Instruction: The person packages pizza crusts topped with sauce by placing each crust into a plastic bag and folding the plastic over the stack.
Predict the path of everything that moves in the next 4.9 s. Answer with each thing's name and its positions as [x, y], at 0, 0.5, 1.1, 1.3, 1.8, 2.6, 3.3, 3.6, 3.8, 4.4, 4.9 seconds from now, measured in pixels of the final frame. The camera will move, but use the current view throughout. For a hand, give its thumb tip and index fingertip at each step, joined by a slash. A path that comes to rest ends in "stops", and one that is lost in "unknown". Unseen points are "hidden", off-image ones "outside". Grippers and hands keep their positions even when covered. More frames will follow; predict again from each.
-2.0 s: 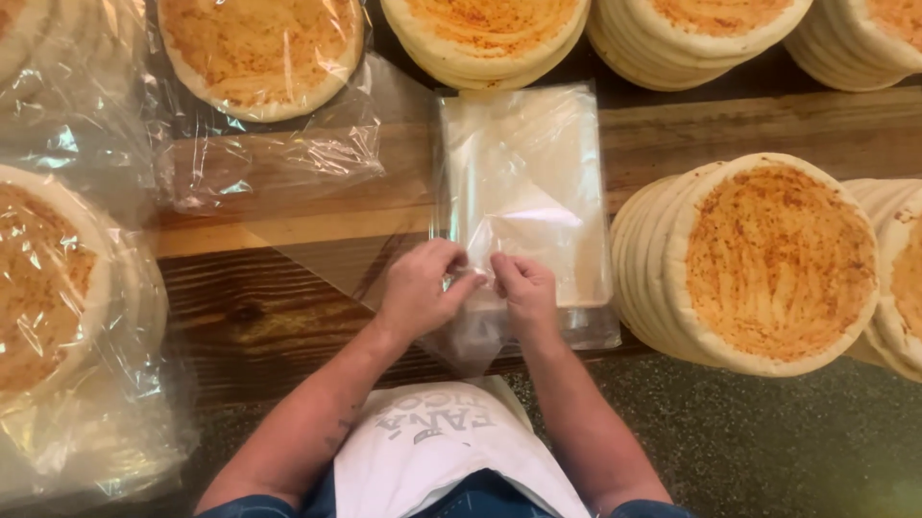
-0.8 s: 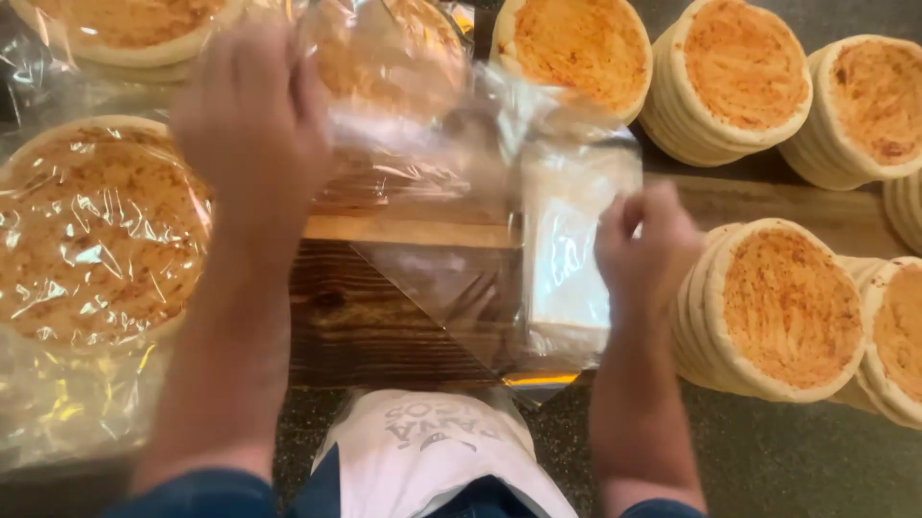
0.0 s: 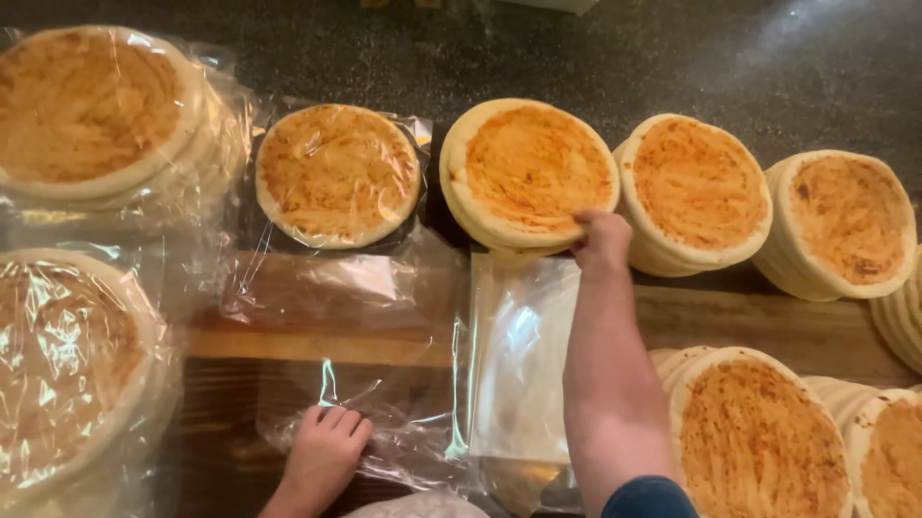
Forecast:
sauce-topped pizza crust: [536, 168] [567, 464] [380, 474] [394, 458] [408, 424] [341, 434] [321, 171] [333, 163] [328, 162] [329, 169] [329, 169]
clear plastic bag: [367, 374] [339, 376] [359, 356] [378, 344] [398, 389] [334, 404] [315, 201] [330, 192] [325, 194] [330, 203] [330, 203]
left hand: [359, 432]/[359, 436] [385, 383]/[382, 395] [367, 405]/[370, 393] [300, 402]/[295, 392] [351, 489]/[346, 472] [127, 308]/[92, 359] [289, 272]/[304, 258] [345, 242]/[345, 204] [362, 255]/[360, 209] [491, 383]/[487, 374] [499, 388]/[492, 385]
right hand: [571, 214]/[587, 208] outside/[677, 472] [449, 428]/[509, 389] [482, 397]/[489, 404] [486, 474]/[487, 477] [607, 279]/[623, 288] [400, 325]/[395, 302] [471, 433]/[477, 417] [535, 469]/[529, 474] [525, 425]/[532, 423] [539, 424]/[536, 428]

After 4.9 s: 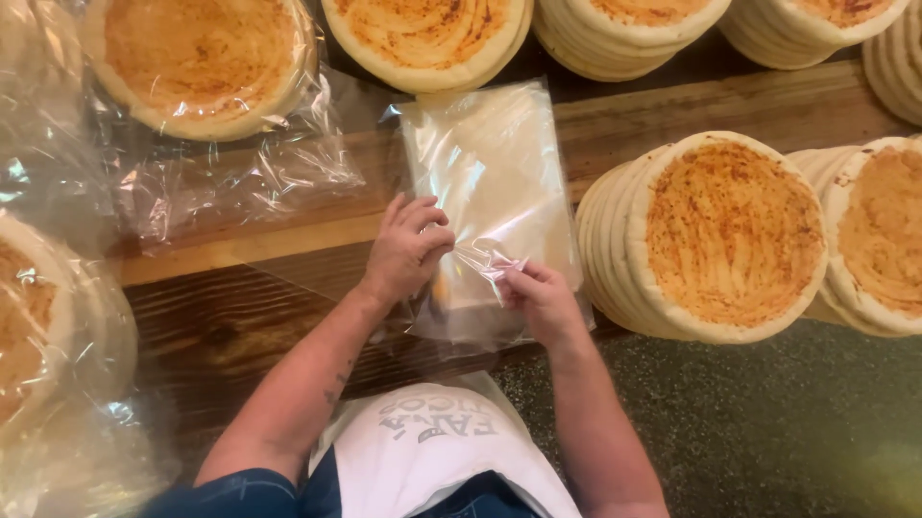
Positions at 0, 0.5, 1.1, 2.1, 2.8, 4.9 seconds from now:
clear plastic bag: [490, 213] [489, 215] [490, 214] [428, 201] [256, 231] [325, 264]
left hand: [456, 245]/[449, 244] [471, 256]/[471, 255] [503, 274]/[488, 262] [338, 118]/[345, 110] outside unknown
right hand: [504, 269]/[503, 274] [524, 258]/[547, 251] [485, 242]/[491, 261] [498, 234]/[502, 231] [485, 165]/[477, 158] [466, 64]/[493, 30]

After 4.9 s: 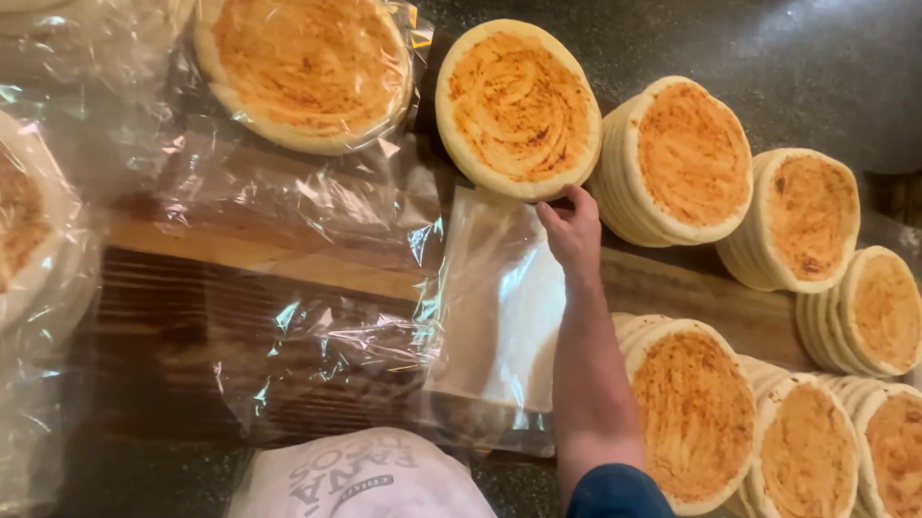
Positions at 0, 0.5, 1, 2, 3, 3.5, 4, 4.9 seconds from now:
sauce-topped pizza crust: [519, 108] [519, 108] [519, 108] [518, 126] [409, 480] [350, 399] [356, 393] [263, 91]
clear plastic bag: [331, 317] [331, 317] [331, 317] [341, 321] [349, 310] [342, 292] [357, 359] [296, 47]
right hand: [537, 203]/[565, 185] [539, 200]/[567, 184] [543, 206]/[567, 195] [557, 183]/[583, 192] [483, 473]/[489, 432] [416, 353]/[439, 342] [461, 443]/[463, 448] [581, 122]/[580, 143]

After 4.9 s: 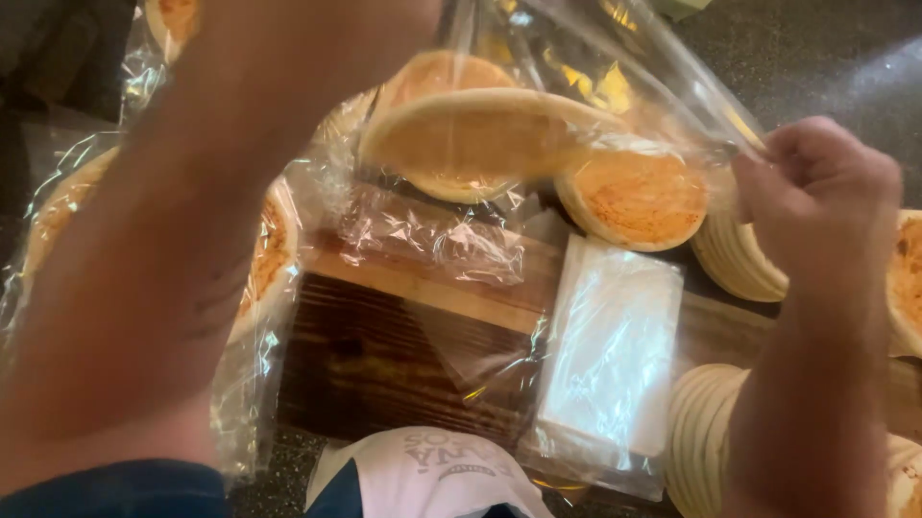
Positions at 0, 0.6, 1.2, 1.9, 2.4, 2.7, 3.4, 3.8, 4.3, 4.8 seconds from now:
sauce-topped pizza crust: [490, 137] [461, 122] stops
sauce-topped pizza crust: [637, 191] [637, 191] [637, 191] [637, 191] [637, 191] [637, 191] [637, 191] [637, 191] [637, 191] [651, 175]
clear plastic bag: [533, 108] [453, 154] [447, 165] stops
clear plastic bag: hidden [609, 347] [609, 347] [616, 357] [638, 363] [607, 357] [494, 356] [518, 367] [481, 317] [501, 313]
left hand: outside/[392, 46] [457, 226]/[465, 183] [539, 358]/[537, 340] [560, 379]/[552, 377] [606, 404]/[605, 396] [542, 306]/[543, 307] [422, 290]/[433, 279] [389, 276]/[404, 292] [411, 380]/[436, 358] [474, 377]/[474, 378]
right hand: [740, 162]/[740, 178] [520, 274]/[520, 235] [581, 369]/[608, 349] [625, 385]/[610, 382] [603, 374]/[605, 393] [600, 398]/[598, 416] [569, 411]/[588, 417] [663, 412]/[655, 433] [627, 291]/[633, 286] [696, 215]/[714, 203]

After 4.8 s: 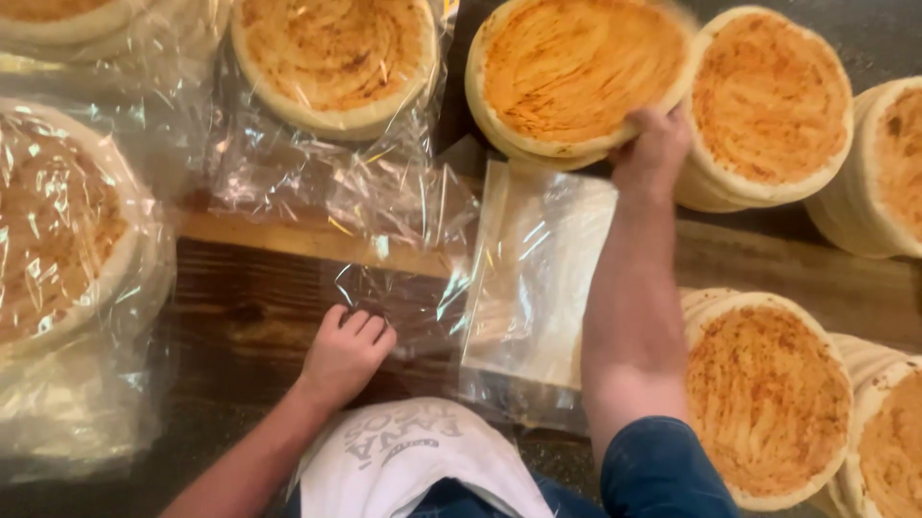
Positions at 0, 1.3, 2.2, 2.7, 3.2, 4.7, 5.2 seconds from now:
sauce-topped pizza crust: [581, 72] [390, 358] [432, 322] [456, 378] outside [327, 34] [327, 34]
clear plastic bag: [403, 259] [367, 238] [421, 288] [428, 394] outside [326, 84] [326, 84]
clear plastic bag: hidden hidden hidden hidden [450, 305] [541, 282] [534, 288]
left hand: [385, 331]/[386, 332] [367, 323]/[369, 303] [339, 394]/[331, 393] outside unknown
right hand: [630, 115]/[653, 96] [398, 312]/[425, 268] [524, 316]/[523, 300] [736, 404]/[732, 356] outside [542, 323]/[557, 319] [551, 365]/[543, 355]

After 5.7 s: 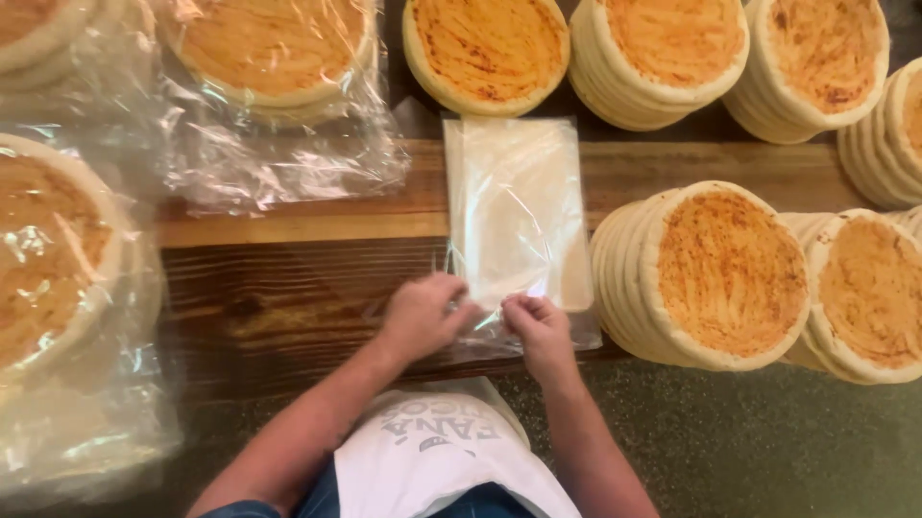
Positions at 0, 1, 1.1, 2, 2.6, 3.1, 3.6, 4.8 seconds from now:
sauce-topped pizza crust: [487, 43] [487, 43] [487, 43] [487, 43] [493, 31] [604, 115] [462, 304] [441, 278]
clear plastic bag: [519, 237] [486, 245] [463, 239] [394, 201] [403, 207] [388, 207] [415, 193] [443, 277]
left hand: [477, 314]/[467, 294] [438, 307]/[442, 283] [393, 269]/[398, 255] [398, 271]/[397, 263] [412, 243]/[407, 249] [416, 241]/[409, 243] [404, 239]/[403, 239] [393, 380]/[397, 366]
right hand: [506, 301]/[506, 314] [465, 296]/[464, 293] [476, 294]/[483, 308] [519, 189]/[525, 177] [534, 78]/[553, 85] [694, 196]/[722, 157] [541, 329]/[555, 309] [571, 328]/[574, 325]

